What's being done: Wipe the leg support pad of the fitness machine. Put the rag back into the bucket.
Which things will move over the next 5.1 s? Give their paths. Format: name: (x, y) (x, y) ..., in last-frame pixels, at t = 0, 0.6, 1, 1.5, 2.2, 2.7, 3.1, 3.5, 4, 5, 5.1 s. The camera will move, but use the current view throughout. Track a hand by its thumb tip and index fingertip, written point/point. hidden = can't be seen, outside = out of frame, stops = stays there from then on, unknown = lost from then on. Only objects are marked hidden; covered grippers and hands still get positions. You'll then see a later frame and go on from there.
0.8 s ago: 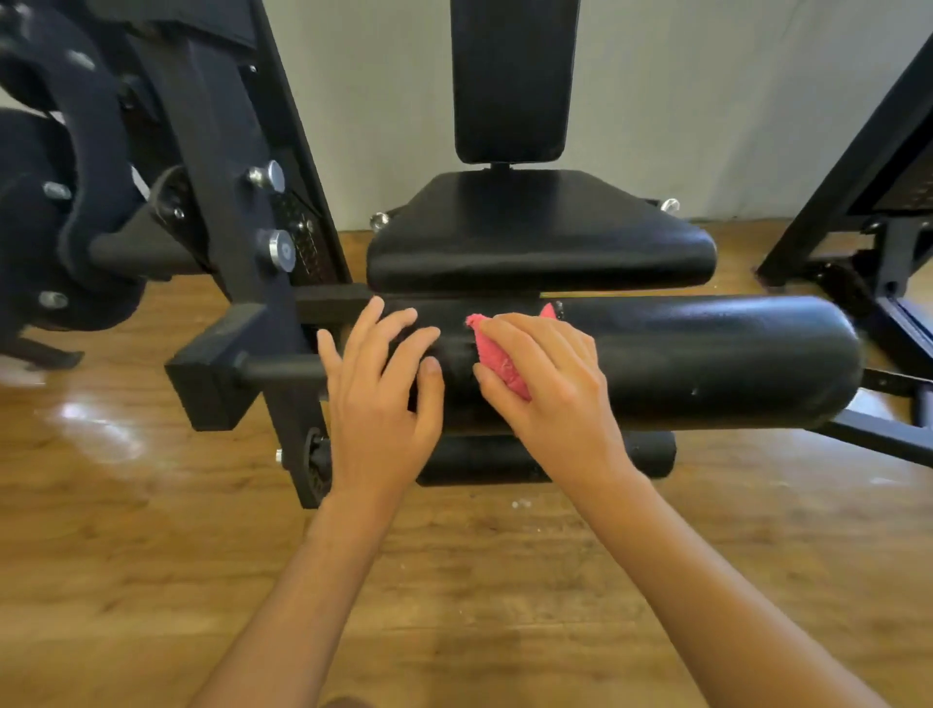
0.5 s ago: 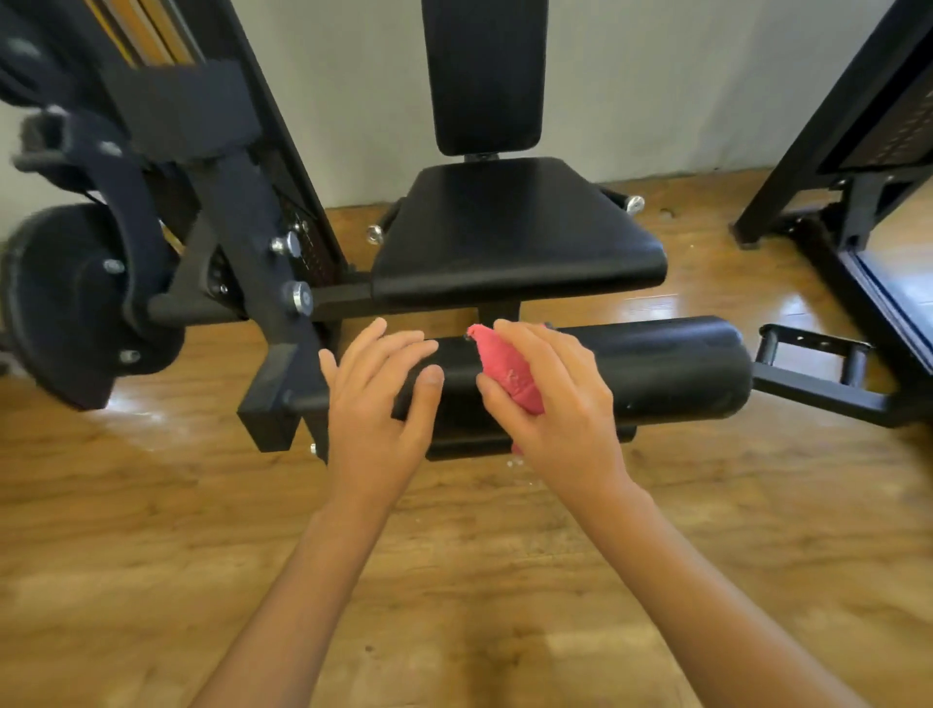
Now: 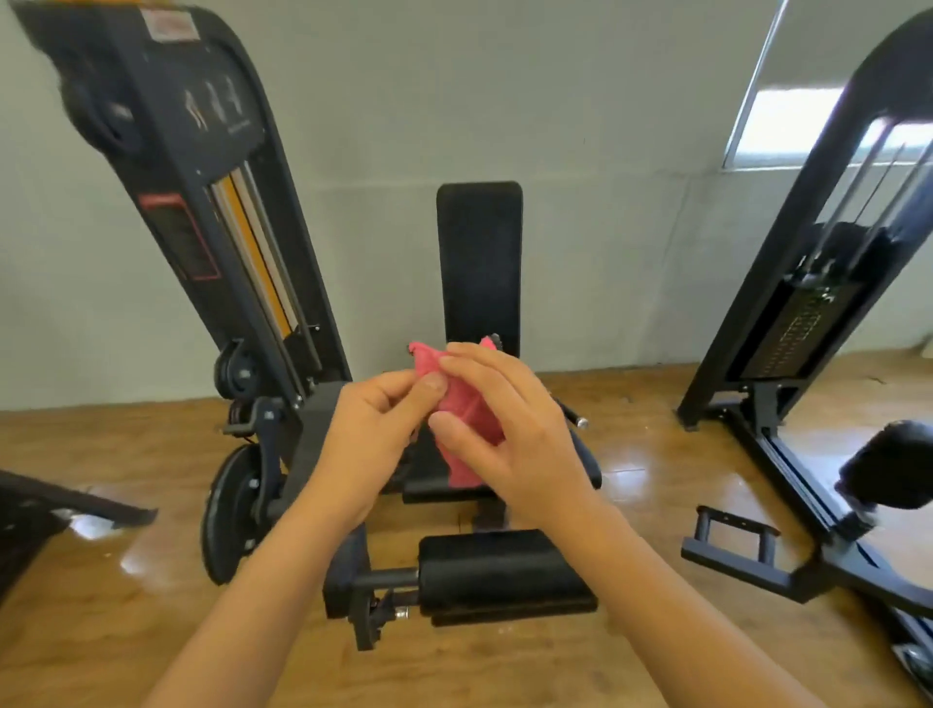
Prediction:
pink rag: (461, 409) (404, 185) (440, 146) (433, 139) (547, 222) (619, 473) outside outside outside outside outside
left hand: (434, 373)/(458, 383) (318, 116)/(371, 146) (393, 38)/(409, 69) outside (510, 242)/(491, 170) (597, 461)/(598, 426) outside outside outside outside outside
right hand: (438, 408)/(446, 355) (487, 160)/(487, 152) (466, 53)/(504, 60) (535, 130)/(461, 44) (549, 271)/(519, 160) (622, 493)/(626, 431) outside outside outside outside outside

